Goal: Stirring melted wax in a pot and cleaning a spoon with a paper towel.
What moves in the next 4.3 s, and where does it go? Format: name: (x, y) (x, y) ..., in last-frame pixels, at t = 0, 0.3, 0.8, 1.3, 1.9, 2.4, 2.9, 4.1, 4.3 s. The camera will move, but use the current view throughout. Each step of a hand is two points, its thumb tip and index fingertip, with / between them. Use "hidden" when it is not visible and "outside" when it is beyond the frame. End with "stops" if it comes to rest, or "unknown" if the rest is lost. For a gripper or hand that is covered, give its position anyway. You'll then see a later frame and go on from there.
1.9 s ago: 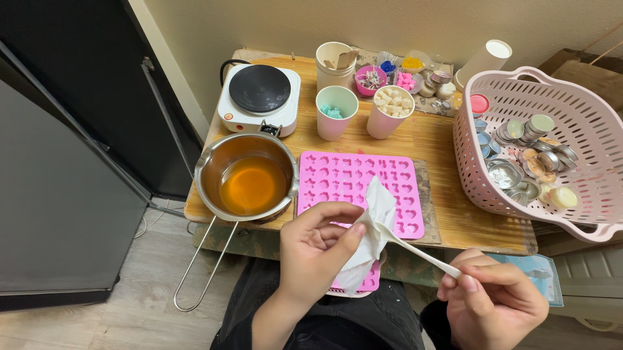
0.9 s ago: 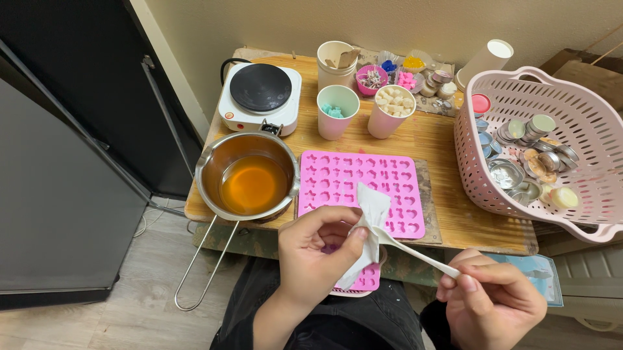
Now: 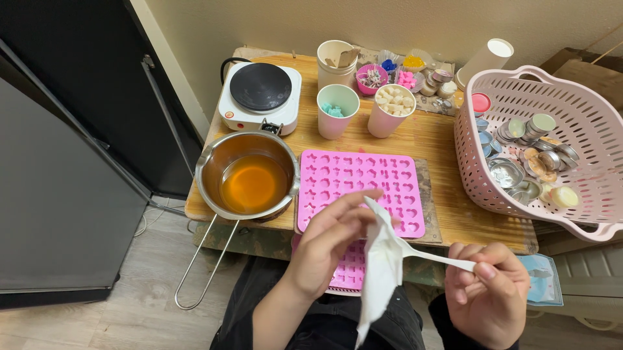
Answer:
white plastic spoon: (423, 255) (428, 246) (418, 243) (413, 247) (411, 270) (411, 276) (409, 262) (400, 279) (403, 284)
white paper towel: (381, 264) (367, 242) (370, 262) (377, 245) (377, 248) (378, 256) (372, 245) (367, 231) (362, 238)
left hand: (348, 218)/(372, 192) (350, 224)/(351, 215) (360, 232)/(365, 225) (374, 233)/(371, 214) (370, 244)/(357, 237) (363, 247)/(366, 235) (367, 244)/(360, 232) (360, 258)/(354, 250) (362, 273)/(354, 261)
right hand: (487, 270)/(476, 276) (491, 269)/(483, 269) (476, 272)/(474, 272) (472, 275)/(469, 275) (468, 312)/(478, 301) (453, 313)/(461, 302) (462, 297)/(470, 289) (449, 303)/(457, 293) (449, 296)/(454, 283)

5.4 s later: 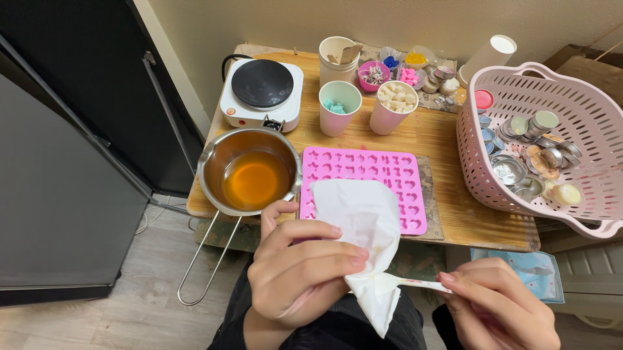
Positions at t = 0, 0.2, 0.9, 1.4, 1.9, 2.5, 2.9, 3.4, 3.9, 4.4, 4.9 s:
white plastic spoon: (405, 282) (405, 283) (403, 285) (424, 251) (424, 248) (415, 249) (417, 251) (420, 256) (429, 255) (433, 258) (430, 266)
white paper towel: (366, 241) (365, 239) (361, 248) (378, 232) (383, 234) (370, 247) (364, 249) (367, 249) (372, 245) (363, 251) (362, 268)
left hand: (366, 267)/(355, 261) (368, 271)/(356, 261) (373, 285)/(353, 265) (396, 253)/(350, 221) (374, 247)/(374, 240) (351, 229)/(341, 222) (343, 222)/(337, 218) (358, 224)/(347, 222) (355, 229)/(347, 219) (356, 238)/(355, 223) (374, 243)/(378, 218)
right hand: (444, 285)/(452, 271) (441, 285)/(449, 272) (439, 288)/(447, 275) (460, 282)/(457, 289) (464, 280)/(458, 289) (466, 282)/(459, 288) (470, 283)/(463, 289) (477, 290)/(469, 292) (490, 286)/(481, 302) (499, 276)/(490, 294) (495, 282)/(488, 302)

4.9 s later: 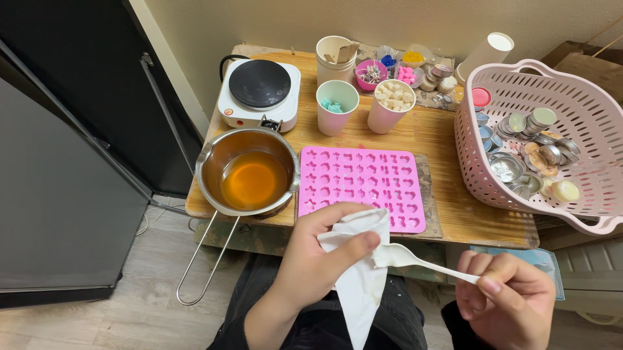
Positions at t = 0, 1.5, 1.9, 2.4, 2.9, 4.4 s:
white plastic spoon: (428, 265) (436, 252) (426, 253) (509, 266) (490, 243) (443, 238)
white paper towel: (360, 267) (367, 259) (359, 283) (369, 274) (381, 271) (389, 230)
left hand: (371, 242)/(376, 218) (355, 238)/(367, 232) (382, 264)/(384, 257) (362, 237)/(365, 231) (343, 246)/(356, 227) (358, 247)/(378, 210)
right hand: (494, 281)/(487, 301) (490, 254)/(487, 277) (475, 250)/(474, 269) (478, 238)/(476, 259) (443, 235)/(451, 258) (479, 268)/(457, 270)

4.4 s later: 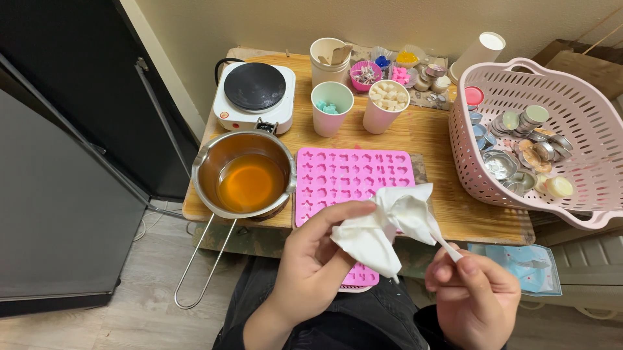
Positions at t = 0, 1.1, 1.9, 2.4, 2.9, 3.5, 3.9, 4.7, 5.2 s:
white plastic spoon: (438, 236) (401, 257) (403, 263) (407, 265) (417, 269) (415, 273) (411, 276) (404, 278) (400, 284)
white paper towel: (383, 229) (371, 227) (370, 242) (374, 248) (374, 254) (376, 257) (380, 263) (376, 262) (370, 269)
left hand: (353, 247)/(372, 210) (358, 233)/(355, 199) (363, 239)/(361, 224) (361, 244)/(358, 225) (367, 255)/(361, 228) (362, 254)/(357, 241) (376, 264)/(361, 249) (371, 261)/(353, 242) (375, 268)/(360, 252)
right hand: (474, 265)/(452, 268) (427, 279)/(427, 269) (428, 286)/(431, 275) (430, 286)/(428, 275) (433, 275)/(432, 262) (425, 278)/(425, 270) (424, 283)/(425, 277) (417, 288)/(415, 279) (411, 293)/(407, 286)

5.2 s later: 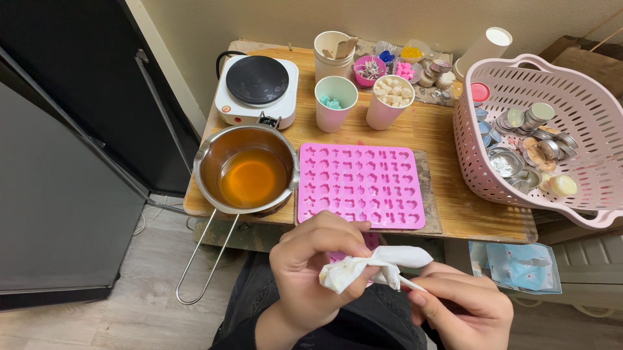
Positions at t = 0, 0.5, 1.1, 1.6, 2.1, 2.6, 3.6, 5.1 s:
white plastic spoon: (403, 281) (404, 275) (413, 269) (422, 267) (421, 260) (421, 256) (419, 253) (407, 254)
white paper towel: (374, 266) (378, 256) (383, 250) (385, 237) (383, 232) (381, 224) (388, 231) (389, 229)
left hand: (379, 265)/(365, 249) (375, 258)/(360, 238) (344, 245)/(344, 240) (379, 259)/(353, 241) (364, 236)/(354, 228) (380, 245)/(358, 237) (382, 235)/(375, 209) (365, 223)/(355, 220)
right hand: (414, 290)/(409, 283) (417, 289)/(411, 284) (432, 282)/(424, 277) (437, 280)/(437, 279) (436, 274)/(436, 276) (440, 263)/(436, 263) (441, 268)/(438, 266) (448, 279)/(457, 261)

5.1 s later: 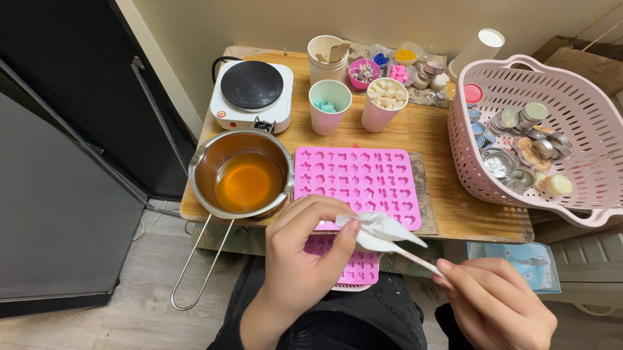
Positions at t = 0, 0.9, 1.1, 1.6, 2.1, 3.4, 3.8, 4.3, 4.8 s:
white plastic spoon: (401, 252) (408, 263) (398, 260) (416, 273) (422, 270) (410, 251) (443, 241) (411, 249) (399, 245)
white paper towel: (380, 227) (378, 237) (370, 229) (373, 246) (376, 266) (374, 230) (346, 233) (353, 251) (354, 240)
left hand: (356, 222)/(346, 219) (366, 234)/(366, 223) (360, 227)/(360, 218) (374, 249)/(367, 224) (367, 270)/(367, 252) (377, 235)/(376, 231) (345, 220)/(330, 225) (382, 242)/(372, 232) (373, 239)/(361, 227)
right hand: (442, 275)/(449, 257) (448, 284)/(419, 279) (433, 275)/(421, 286) (438, 276)/(429, 289) (443, 268)/(435, 272) (458, 268)/(459, 253) (486, 259)/(495, 239) (450, 267)/(462, 247) (430, 265)/(432, 256)

